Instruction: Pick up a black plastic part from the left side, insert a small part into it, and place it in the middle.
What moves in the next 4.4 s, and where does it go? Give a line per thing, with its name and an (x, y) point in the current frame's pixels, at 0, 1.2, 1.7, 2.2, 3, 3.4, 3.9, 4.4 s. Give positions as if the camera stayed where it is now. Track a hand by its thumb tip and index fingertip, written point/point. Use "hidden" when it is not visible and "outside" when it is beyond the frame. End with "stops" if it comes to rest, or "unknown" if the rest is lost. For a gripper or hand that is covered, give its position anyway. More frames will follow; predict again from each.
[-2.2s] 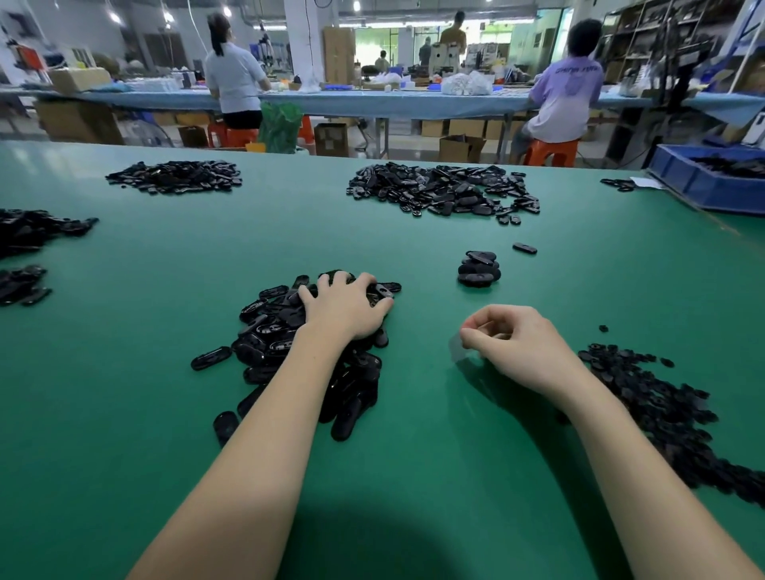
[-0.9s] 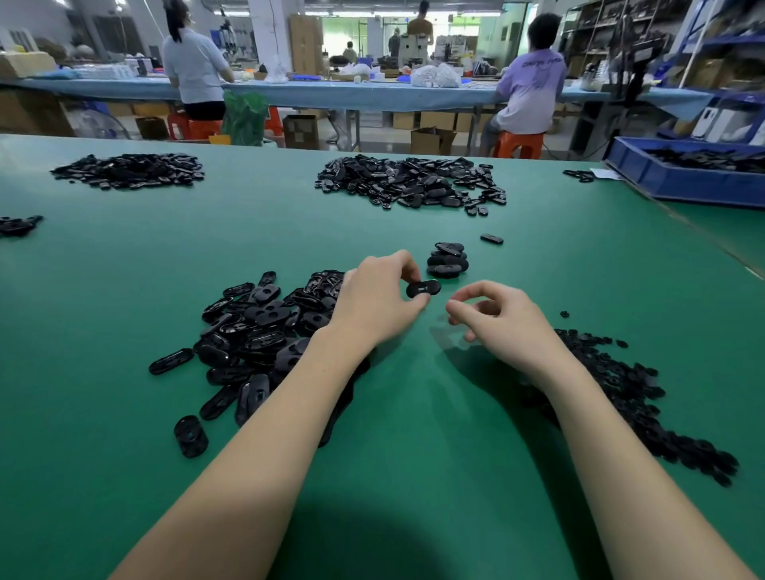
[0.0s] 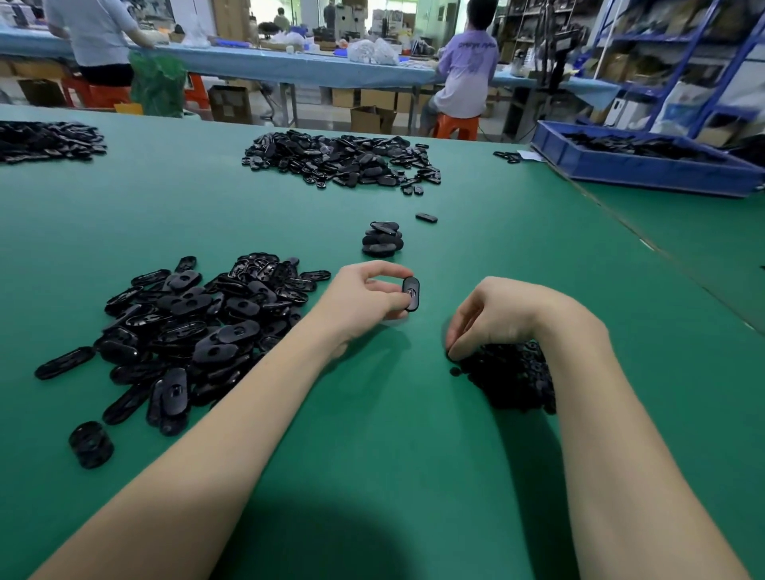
black oval plastic part: (411, 293) (418, 286) (415, 282) (414, 284) (410, 281) (412, 287) (413, 282) (415, 275)
small black round insert: (451, 355) (424, 287) hidden hidden hidden hidden hidden hidden
left hand: (407, 302)/(410, 281) (411, 292)/(408, 274) (412, 289)/(421, 273) (405, 289)/(418, 277) (403, 290)/(410, 273) (407, 297)/(415, 280) (405, 288)/(412, 273) (407, 285)/(413, 269)
right hand: (448, 357)/(445, 347) (423, 284)/(431, 286) (414, 278)/(427, 287) (422, 287)/(426, 288) (422, 280)/(420, 281) (423, 285)/(422, 281) (430, 277)/(424, 277) (426, 280)/(430, 276)

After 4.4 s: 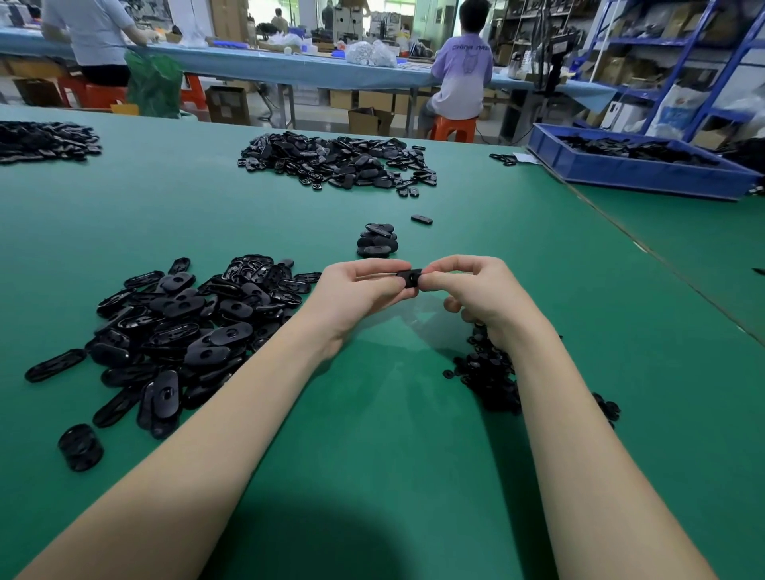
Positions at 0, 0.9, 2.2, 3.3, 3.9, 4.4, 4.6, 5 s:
black oval plastic part: (409, 277) (416, 279) (400, 282) (376, 245) (374, 247) hidden hidden hidden
black oval plastic part: hidden hidden hidden hidden (315, 278) (358, 276) (400, 287) (417, 303)
left hand: (400, 288)/(407, 271) (408, 289)/(415, 275) (401, 293)/(401, 281) (366, 243)/(366, 242) (315, 278)/(321, 273) (359, 276)/(365, 260) (406, 286)/(405, 279) (422, 306)/(421, 302)
right hand: (419, 282)/(424, 278) (419, 288)/(427, 284) (405, 289)/(419, 290) (407, 290)/(406, 296) (384, 302)/(396, 308) (391, 296)/(399, 304) (419, 297)/(423, 303) (440, 366)/(437, 352)

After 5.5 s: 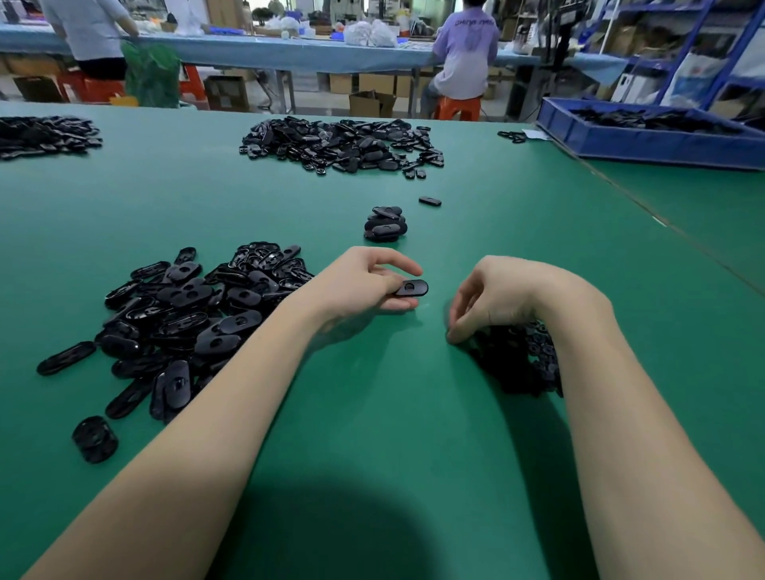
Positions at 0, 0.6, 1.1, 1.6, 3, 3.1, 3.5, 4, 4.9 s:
black oval plastic part: (410, 288) (411, 282) (413, 272) (415, 273) (409, 269) (407, 270) (407, 266) (406, 266) (387, 220)
small black round insert: (451, 338) (430, 280) (424, 274) hidden hidden hidden hidden hidden hidden
left hand: (394, 281)/(416, 281) (397, 274)/(410, 276) (402, 281)/(418, 265) (405, 280)/(417, 266) (404, 277)/(404, 264) (401, 278)/(403, 267) (406, 276)/(405, 264) (397, 274)/(406, 261) (348, 216)/(352, 224)
right hand: (446, 340)/(453, 330) (429, 277)/(431, 278) (431, 277)/(426, 274) (421, 273)/(425, 272) (411, 272)/(420, 274) (409, 273)/(418, 277) (414, 270)/(426, 275) (417, 258)/(426, 262) (413, 266)/(415, 274)

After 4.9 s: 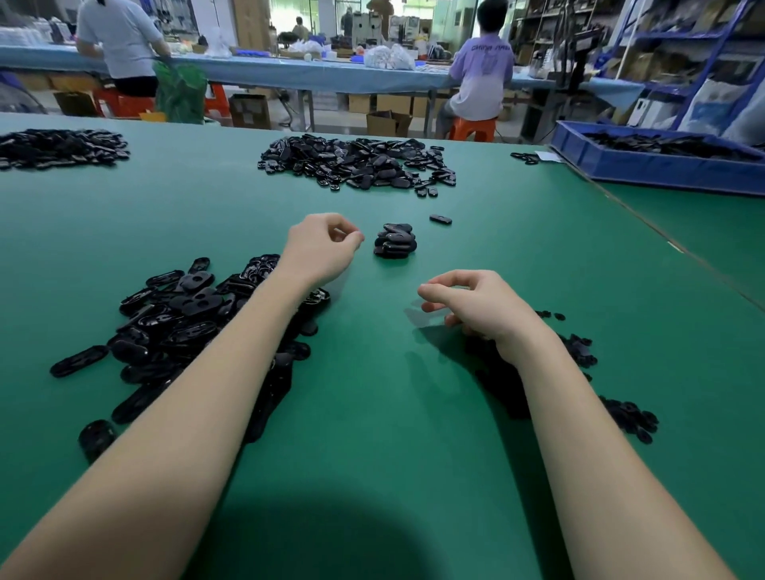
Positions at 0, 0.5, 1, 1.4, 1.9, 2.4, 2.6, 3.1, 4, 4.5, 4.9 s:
black oval plastic part: hidden hidden hidden (406, 273) (412, 287) (415, 290) (418, 287) (423, 286) (427, 289) (426, 278) (424, 278)
small black round insert: hidden hidden hidden hidden hidden (466, 349) (441, 298) (429, 290) hidden hidden hidden
left hand: (358, 233)/(362, 241) (325, 275)/(327, 279) (324, 284)/(334, 283) (391, 266)/(406, 257) (405, 295)/(410, 279) (408, 300)/(414, 284) (412, 301)/(414, 280) (419, 298)/(423, 279) (423, 296)/(429, 279) (418, 278)/(423, 272) (418, 283)/(420, 273)
right hand: (420, 284)/(423, 292) (372, 307)/(376, 312) (373, 311)/(375, 314) (412, 284)/(408, 270) (442, 292)/(445, 297) (461, 350)/(461, 341) (438, 301)/(442, 299) (423, 289)/(438, 281) (424, 287)/(440, 283) (422, 272)/(437, 283) (430, 284)/(439, 285)

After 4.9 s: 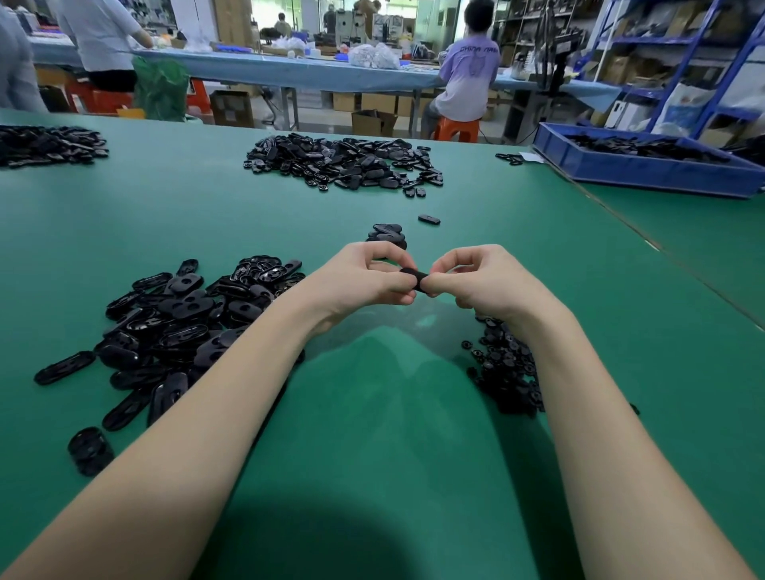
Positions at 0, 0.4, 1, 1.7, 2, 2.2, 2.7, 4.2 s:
black oval plastic part: (416, 279) (413, 277) (390, 243) (391, 234) (391, 234) (391, 234) (391, 234) hidden
left hand: (411, 283)/(412, 274) (410, 289)/(411, 279) (390, 254)/(387, 244) (356, 229)/(354, 236) (325, 257)/(330, 266) (304, 260)/(311, 269) (310, 297)/(313, 288) (397, 287)/(400, 267)
right hand: (422, 284)/(431, 285) (419, 284)/(434, 287) (424, 264)/(431, 272) (410, 292)/(415, 299) (396, 299)/(402, 306) (384, 305)/(389, 311) (380, 312)/(385, 318) (461, 325)/(458, 327)

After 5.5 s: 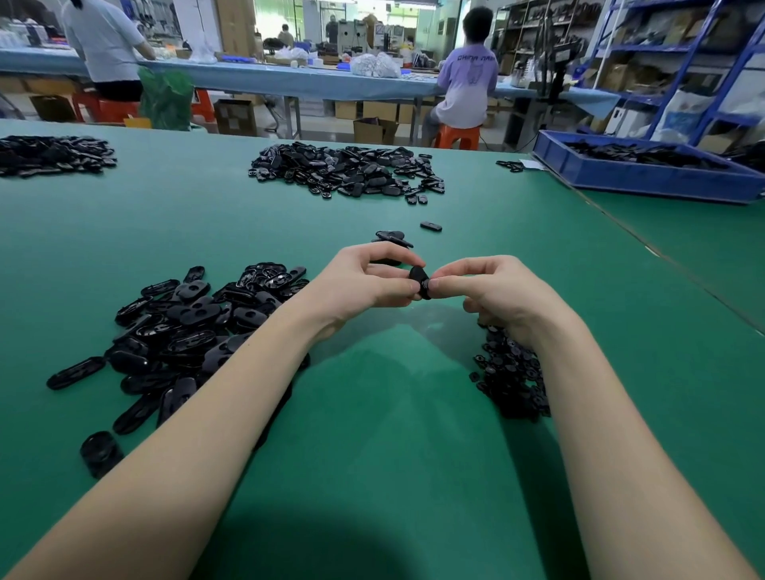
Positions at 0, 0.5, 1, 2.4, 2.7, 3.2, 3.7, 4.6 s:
black oval plastic part: (420, 282) (420, 272) (416, 268) (416, 280) (392, 281) (390, 269) (382, 270) (382, 270)
left hand: (417, 288)/(421, 268) (418, 288)/(417, 264) (417, 278)/(414, 263) (410, 290)/(415, 274) (388, 286)/(389, 274) (383, 265)/(376, 255) (328, 260)/(345, 264) (301, 275)/(315, 282)
right hand: (425, 284)/(428, 282) (425, 275)/(432, 280) (416, 269)/(433, 277) (422, 284)/(433, 286) (423, 294)/(428, 295) (412, 308)/(415, 312) (381, 315)/(385, 322) (356, 330)/(363, 338)

